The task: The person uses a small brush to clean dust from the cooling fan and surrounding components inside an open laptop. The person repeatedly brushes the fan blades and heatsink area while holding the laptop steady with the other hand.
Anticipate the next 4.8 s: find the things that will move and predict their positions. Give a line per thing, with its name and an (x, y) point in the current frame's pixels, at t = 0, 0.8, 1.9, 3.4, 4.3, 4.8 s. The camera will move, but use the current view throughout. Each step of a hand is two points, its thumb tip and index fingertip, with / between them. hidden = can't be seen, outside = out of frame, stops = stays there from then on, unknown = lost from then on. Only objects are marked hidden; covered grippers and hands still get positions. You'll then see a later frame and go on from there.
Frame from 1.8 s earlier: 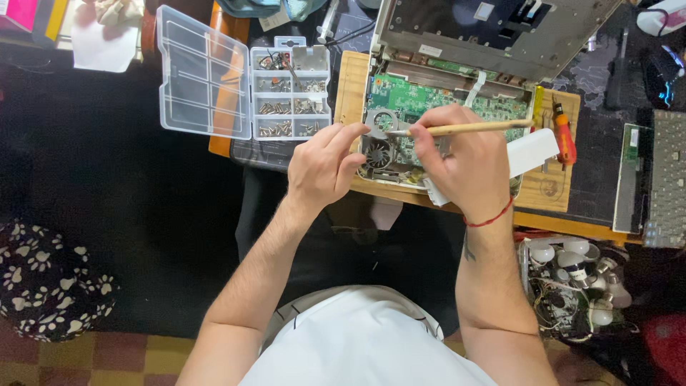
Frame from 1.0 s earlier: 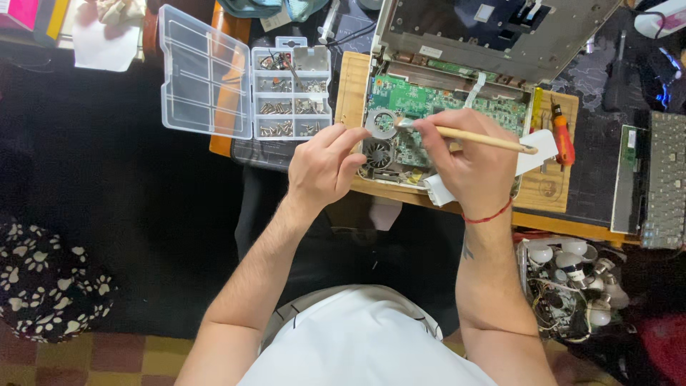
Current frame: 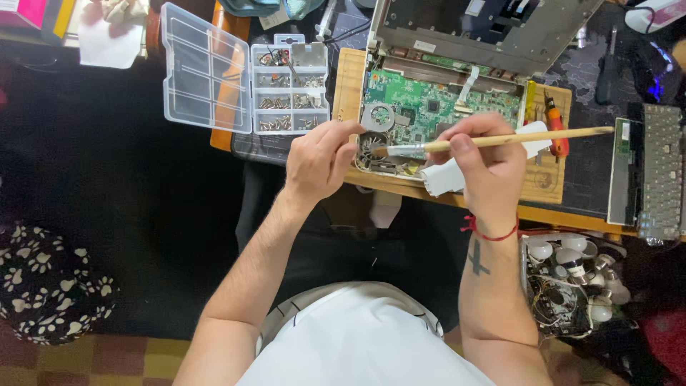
small wooden-handled paintbrush: (488, 142) (488, 179) (500, 186) (446, 126) (481, 124) (475, 120)
left hand: (356, 149)/(363, 128) (360, 200)/(380, 206) (352, 197)/(371, 205) (353, 156)/(359, 131) stops
right hand: (454, 135)/(450, 134) (484, 172)/(468, 175) (480, 184)/(473, 180) (410, 118)/(410, 119) (443, 118)/(442, 118) (438, 115)/(438, 113)

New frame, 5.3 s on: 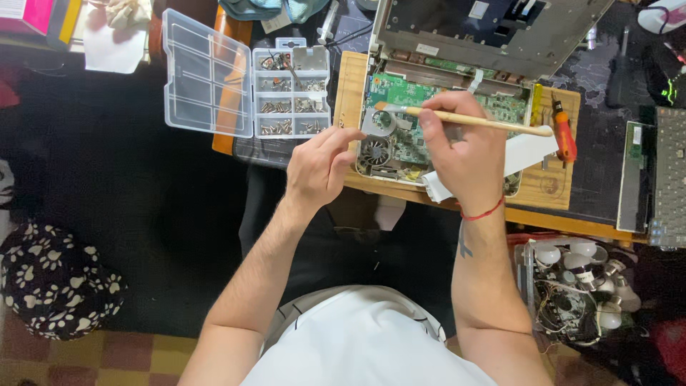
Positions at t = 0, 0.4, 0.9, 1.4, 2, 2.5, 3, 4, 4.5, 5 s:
small wooden-handled paintbrush: (461, 119) (455, 133) (464, 128) (446, 133) (470, 136) (426, 148) (420, 144) (421, 136) (478, 125) (428, 137)
left hand: (353, 160)/(365, 136) (352, 161)/(365, 137) (351, 161)/(361, 141) (350, 160)/(361, 141) (347, 160)/(359, 140) (346, 161)/(359, 143) (345, 161)/(358, 150) (345, 161)/(355, 153) (346, 165)/(362, 155) (353, 171)/(370, 160)
right hand: (423, 108)/(423, 109) (411, 129)/(415, 132) (425, 121)/(423, 126) (406, 124)/(408, 127) (424, 129)/(424, 132) (396, 141)/(399, 143) (390, 136)/(393, 139) (387, 135)/(390, 137) (426, 124)/(428, 126) (385, 132)/(392, 135)

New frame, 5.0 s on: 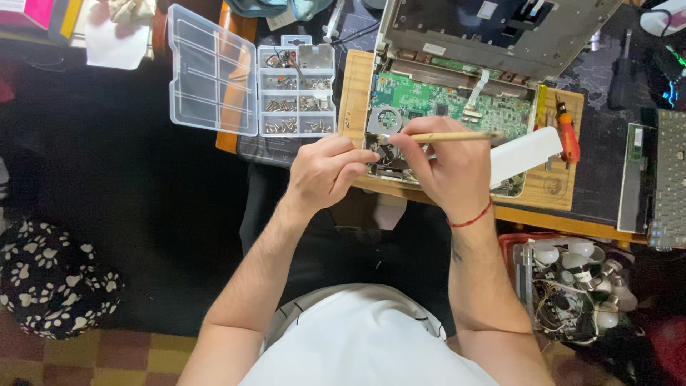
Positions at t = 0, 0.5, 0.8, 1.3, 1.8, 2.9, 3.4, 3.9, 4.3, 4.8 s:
small wooden-handled paintbrush: (437, 137) (452, 127) (426, 139) (400, 132) (376, 105) (393, 113) (464, 112) (457, 131) (489, 135) (464, 146)
right hand: (394, 131)/(401, 135) (404, 126)/(411, 129) (386, 137)/(393, 137) (371, 137)/(384, 138) (361, 120)/(376, 123) (365, 121)/(374, 124) (409, 121)/(412, 118) (409, 134)/(414, 133) (446, 128)/(440, 129) (422, 139)/(423, 140)

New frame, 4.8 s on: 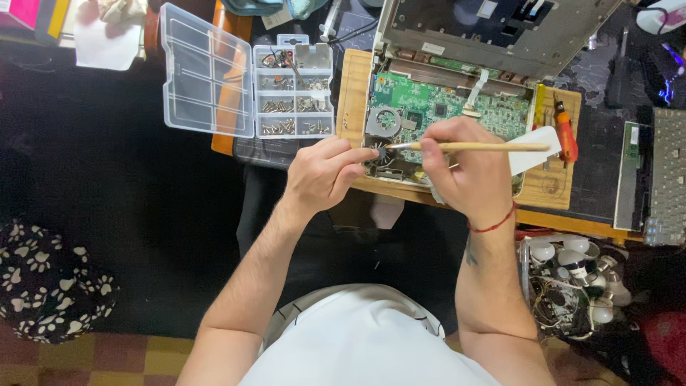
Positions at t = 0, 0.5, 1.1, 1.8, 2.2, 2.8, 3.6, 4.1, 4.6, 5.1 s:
small wooden-handled paintbrush: (465, 147) (473, 149) (462, 149) (465, 150) (470, 151) (461, 151) (492, 152) (505, 179) (508, 208) (505, 219)
left hand: (360, 172)/(375, 156) (362, 169)/(372, 157) (360, 170)/(373, 156) (361, 170)/(373, 158) (360, 170)/(372, 158) (359, 172)/(374, 160) (358, 168)/(371, 151) (365, 164)/(373, 162) (391, 219)/(392, 232) (392, 231)/(399, 237)
right hand: (423, 139)/(424, 141) (431, 138)/(428, 141) (423, 139)/(422, 142) (426, 139)/(426, 141) (427, 139)/(425, 141) (423, 140)/(422, 144) (452, 143)/(444, 145) (488, 178)/(477, 173) (486, 208)/(474, 201) (482, 220)/(472, 210)

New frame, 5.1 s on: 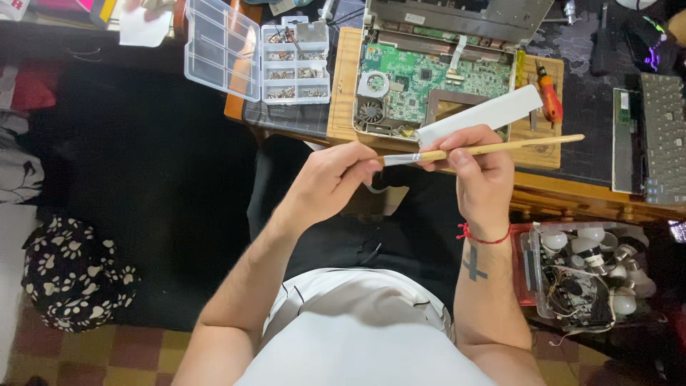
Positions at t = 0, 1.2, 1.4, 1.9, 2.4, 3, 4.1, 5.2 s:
small wooden-handled paintbrush: (479, 150) (475, 141) (467, 143) (462, 150) (458, 150) (478, 102) (428, 87) (397, 76)
left hand: (373, 160)/(381, 168) (347, 134)/(364, 157) (370, 142)/(369, 152) (370, 141)/(372, 163) (359, 134)/(369, 146) (336, 108)/(350, 111) (352, 114)/(362, 109) (348, 116)/(359, 110)
right hand: (457, 150)/(451, 149) (452, 136)/(444, 133) (438, 145)/(433, 136) (430, 155)/(427, 142) (447, 147)/(437, 146) (451, 96)/(452, 92) (394, 84)/(394, 84) (374, 79)/(378, 81)

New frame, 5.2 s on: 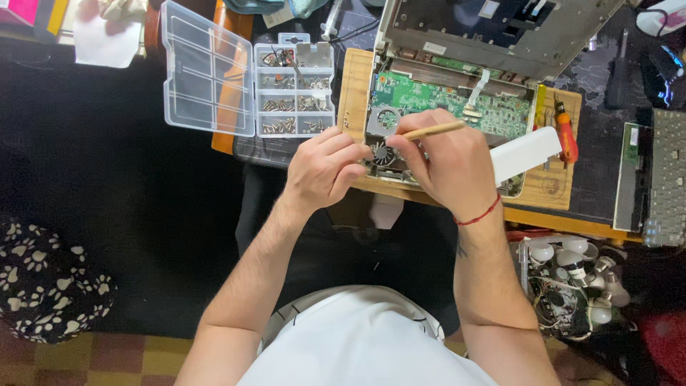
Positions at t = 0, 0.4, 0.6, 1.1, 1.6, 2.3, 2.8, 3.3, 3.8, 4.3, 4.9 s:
small wooden-handled paintbrush: (422, 133) (417, 138) (422, 130) (426, 139) (423, 140) (458, 127) (444, 135) (419, 140) (441, 147) (422, 149) (430, 150)
left hand: (363, 174)/(371, 156) (363, 173)/(371, 154) (363, 172)/(369, 156) (358, 173)/(369, 154) (360, 172)/(361, 161) (359, 171)/(358, 165) stops
right hand: (395, 136)/(398, 134) (394, 141)/(402, 140) (395, 138)/(404, 140) (392, 141)/(388, 141) (392, 145)/(387, 144) (414, 133)/(413, 129) (400, 134)/(402, 136) (385, 138)/(387, 138) (396, 139)/(396, 135) (393, 145)/(390, 145) (393, 144)/(390, 139)

